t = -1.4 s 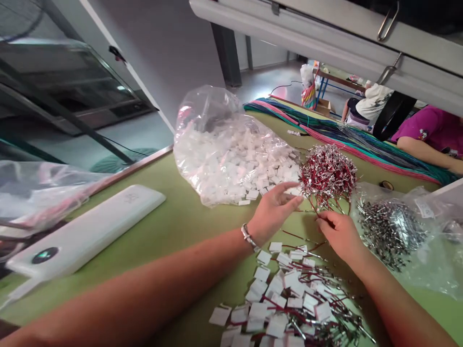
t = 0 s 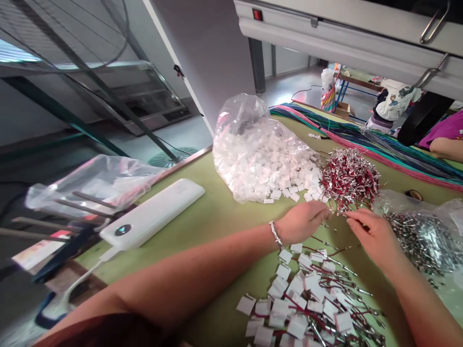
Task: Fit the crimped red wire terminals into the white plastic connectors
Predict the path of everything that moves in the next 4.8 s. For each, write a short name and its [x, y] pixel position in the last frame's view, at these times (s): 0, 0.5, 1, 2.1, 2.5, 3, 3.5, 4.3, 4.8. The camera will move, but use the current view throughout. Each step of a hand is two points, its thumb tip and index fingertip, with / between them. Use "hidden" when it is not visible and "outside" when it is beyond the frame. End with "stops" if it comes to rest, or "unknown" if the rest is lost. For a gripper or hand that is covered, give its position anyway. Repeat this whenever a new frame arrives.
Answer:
red wire with crimped terminals: [329, 212] [331, 221] [327, 231] [323, 225] [323, 225] [323, 225] hidden hidden hidden
red wire with crimped terminals: hidden hidden hidden hidden hidden [325, 200] [325, 207] [332, 222] [326, 229]
left hand: [328, 211]/[328, 221] [327, 222]/[324, 230] [330, 231]/[326, 230] [326, 203]/[328, 211] [339, 217]/[338, 220] [326, 202]/[326, 208] [330, 210]/[329, 216] [332, 222]/[330, 230] [329, 227]/[329, 234]
right hand: [350, 218]/[342, 216] [342, 226]/[332, 227] [366, 216]/[363, 217] [357, 218]/[357, 223] [330, 230]/[331, 240] [386, 215]/[387, 216] [385, 216]/[385, 220] [340, 224]/[334, 229] [358, 218]/[355, 224]

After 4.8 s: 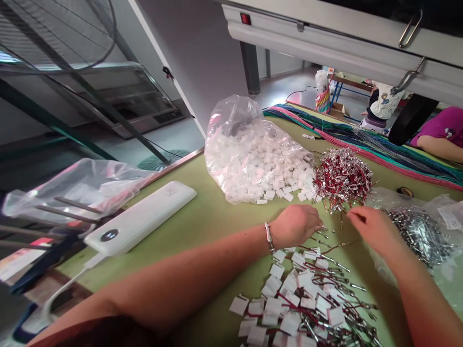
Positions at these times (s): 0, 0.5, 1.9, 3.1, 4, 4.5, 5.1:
red wire with crimped terminals: hidden hidden hidden hidden [318, 204] [326, 218] [327, 225]
left hand: [322, 226]/[323, 232] [324, 210]/[327, 220] [320, 228]/[315, 235] [329, 218]/[327, 230] [318, 203]/[321, 214] [324, 220]/[320, 231] [320, 226]/[318, 234]
right hand: [351, 216]/[348, 222] [376, 215]/[380, 224] [320, 229]/[324, 237] [354, 218]/[358, 226] [377, 221]/[379, 225] [333, 224]/[333, 227] [332, 230]/[331, 238]

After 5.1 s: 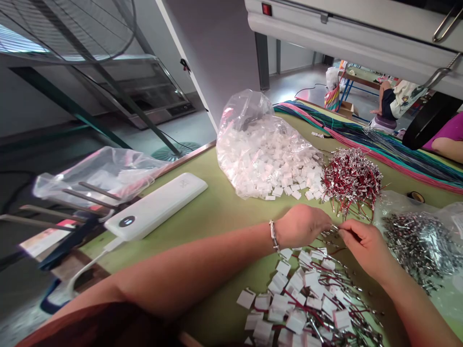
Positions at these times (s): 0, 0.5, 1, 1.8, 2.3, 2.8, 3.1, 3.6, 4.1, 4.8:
red wire with crimped terminals: hidden hidden hidden [329, 208] [335, 222] [333, 238] [332, 236] hidden hidden hidden
left hand: [328, 226]/[326, 235] [334, 237]/[323, 229] [338, 218]/[339, 227] [330, 209]/[332, 219] [334, 223]/[327, 234] [321, 238]/[320, 241] [324, 239]/[320, 243] [324, 225]/[318, 226] [332, 217]/[330, 225] [338, 213]/[336, 221]
right hand: [340, 232]/[338, 240] [344, 220]/[340, 220] [343, 228]/[335, 241] [390, 217]/[390, 224] [341, 224]/[333, 225] [339, 239]/[339, 253] [340, 239]/[337, 252] [354, 213]/[353, 217] [367, 223]/[377, 237] [340, 235]/[341, 240]

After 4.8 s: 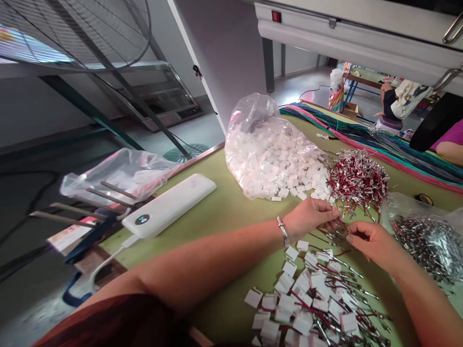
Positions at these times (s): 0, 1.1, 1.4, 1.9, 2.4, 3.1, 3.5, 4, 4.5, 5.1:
red wire with crimped terminals: hidden [332, 199] [341, 219] [341, 231] hidden hidden hidden hidden hidden hidden
left hand: [344, 215]/[342, 222] [330, 199]/[332, 208] [340, 222]/[337, 231] [333, 232]/[335, 240] [312, 235]/[327, 213] [322, 225]/[334, 206] [330, 215]/[332, 208] [318, 266]/[317, 274] [302, 190]/[305, 197] [314, 200]/[314, 200]
right hand: [346, 236]/[347, 242] [399, 215]/[399, 219] [353, 223]/[350, 225] [344, 234]/[344, 245] [354, 225]/[353, 230] [349, 256]/[352, 264] [358, 247]/[360, 257] [357, 234]/[358, 241] [348, 243]/[347, 245] [340, 238]/[337, 245]

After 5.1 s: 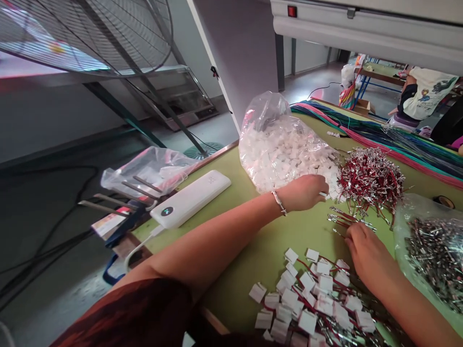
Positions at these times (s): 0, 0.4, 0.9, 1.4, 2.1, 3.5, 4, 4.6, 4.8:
white plastic connector: [323, 196] [338, 211] [343, 217] [346, 226] [324, 249] [324, 249] [324, 249] [324, 249] hidden
white plastic connector: hidden hidden hidden hidden hidden [339, 211] [339, 223] [327, 243] [323, 250]
red wire with crimped terminals: [343, 229] [353, 224] [353, 228] [354, 229] [341, 264] [341, 264] [341, 264] hidden hidden
red wire with crimped terminals: hidden hidden hidden hidden [344, 222] [352, 220] [353, 225] [333, 254] hidden
left hand: [324, 198]/[325, 198] [342, 205]/[342, 208] [344, 215]/[345, 213] [350, 228]/[346, 224] [325, 197]/[325, 198] [346, 217]/[343, 211] [345, 233]/[343, 221] [321, 181]/[321, 186] [326, 197]/[334, 198]
right hand: [351, 238]/[348, 244] [356, 226]/[354, 231] [352, 229]/[354, 242] [349, 231]/[353, 244] [349, 226]/[347, 227] [361, 224]/[356, 228] [357, 229]/[352, 231] [339, 249]/[337, 261] [347, 230]/[345, 230]

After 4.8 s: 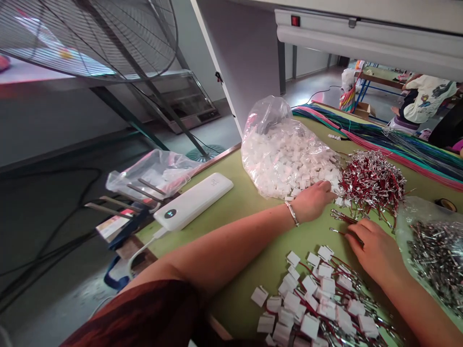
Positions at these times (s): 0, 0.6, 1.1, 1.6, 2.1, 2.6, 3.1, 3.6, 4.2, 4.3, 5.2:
white plastic connector: hidden hidden [323, 199] [338, 205] [344, 221] [340, 230] [337, 239] stops
white plastic connector: hidden hidden hidden hidden hidden [337, 202] [338, 202] [339, 202] [337, 204] [338, 201] [345, 221]
red wire with crimped terminals: hidden [349, 225] [353, 225] [354, 226] [355, 227] [350, 233] [353, 254] stops
red wire with crimped terminals: hidden hidden hidden hidden hidden hidden [349, 220] [358, 220] [356, 222] [357, 223] [355, 234]
left hand: [327, 199]/[336, 201] [335, 206]/[340, 193] [322, 202]/[330, 197] [341, 210]/[342, 204] [347, 230]/[349, 218] [347, 243]/[346, 239] [332, 207]/[336, 207] [340, 200]/[343, 198] [339, 203]/[346, 201] [342, 207]/[348, 197] [346, 225]/[352, 219]
right hand: [349, 233]/[347, 233] [357, 229]/[357, 233] [360, 233]/[354, 232] [360, 231]/[359, 240] [363, 232]/[359, 239] [351, 237]/[351, 246] [354, 225]/[355, 227] [363, 224]/[362, 226] [359, 228]/[357, 235] [361, 227]/[362, 237] [356, 237]/[360, 251]

